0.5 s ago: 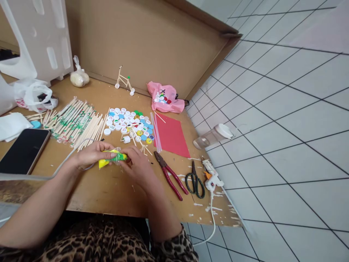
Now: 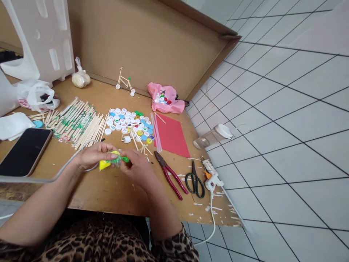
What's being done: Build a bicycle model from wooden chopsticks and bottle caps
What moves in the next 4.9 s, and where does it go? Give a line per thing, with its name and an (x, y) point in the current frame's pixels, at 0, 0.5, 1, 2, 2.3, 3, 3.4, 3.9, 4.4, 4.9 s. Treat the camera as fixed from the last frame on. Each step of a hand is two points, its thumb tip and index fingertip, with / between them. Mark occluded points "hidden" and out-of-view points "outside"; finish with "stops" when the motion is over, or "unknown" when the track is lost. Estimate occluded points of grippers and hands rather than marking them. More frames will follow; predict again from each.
plastic packet of yellow and green clay: (110, 160) (107, 161) (106, 147) (110, 150) (113, 152) (112, 152) (114, 152) (114, 153) (115, 155) (116, 159)
small green-yellow clay lump: (125, 159) (125, 161) (145, 163) (129, 156) (132, 155) (130, 155) (135, 157) (136, 158) (136, 157) (135, 161)
left hand: (118, 157)/(117, 158) (117, 160)/(117, 157) (110, 140)/(112, 138) (117, 139)/(123, 142) (118, 140)/(124, 143) (119, 141)/(124, 146) (118, 140)/(123, 144) (118, 141)/(122, 146) (122, 144)/(119, 149) (123, 152)/(120, 155)
right hand: (120, 160)/(116, 159) (117, 161)/(117, 162) (151, 152)/(144, 160) (117, 151)/(115, 146) (119, 150)/(117, 149) (117, 151)/(115, 148) (122, 151)/(121, 151) (123, 151)/(127, 157) (120, 151)/(123, 150) (123, 153)/(122, 158)

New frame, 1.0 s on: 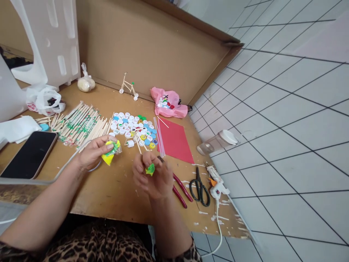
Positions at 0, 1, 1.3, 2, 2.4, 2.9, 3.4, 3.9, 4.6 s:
plastic packet of yellow and green clay: (111, 151) (114, 155) (117, 157) (117, 157) (118, 157) (118, 158) (120, 160) (120, 164) (188, 143)
small green-yellow clay lump: (150, 170) (133, 161) (136, 161) (135, 160) (139, 163) (141, 164) (140, 162) (139, 166) hidden
left hand: (115, 145)/(116, 143) (122, 144)/(127, 146) (123, 145)/(128, 148) (124, 146)/(129, 150) (123, 145)/(127, 149) (123, 146)/(126, 151) (127, 149)/(123, 154) (128, 157)/(124, 160) (122, 143)/(118, 145)
right hand: (157, 159)/(149, 166) (120, 156)/(119, 150) (123, 155)/(121, 154) (121, 156)/(120, 153) (126, 156)/(125, 156) (128, 157)/(131, 162) (124, 156)/(127, 155) (128, 158)/(126, 164) (197, 138)/(195, 147)

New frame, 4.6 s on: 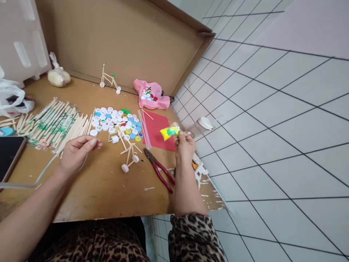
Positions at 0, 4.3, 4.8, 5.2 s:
plastic packet of yellow and green clay: (170, 132) (164, 139) stops
left hand: (100, 139)/(98, 142) (83, 131)/(104, 123) (88, 134)/(102, 125) unknown
right hand: (178, 126)/(177, 135) (50, 182)/(57, 145) (52, 175)/(59, 141) (63, 161)/(71, 129)

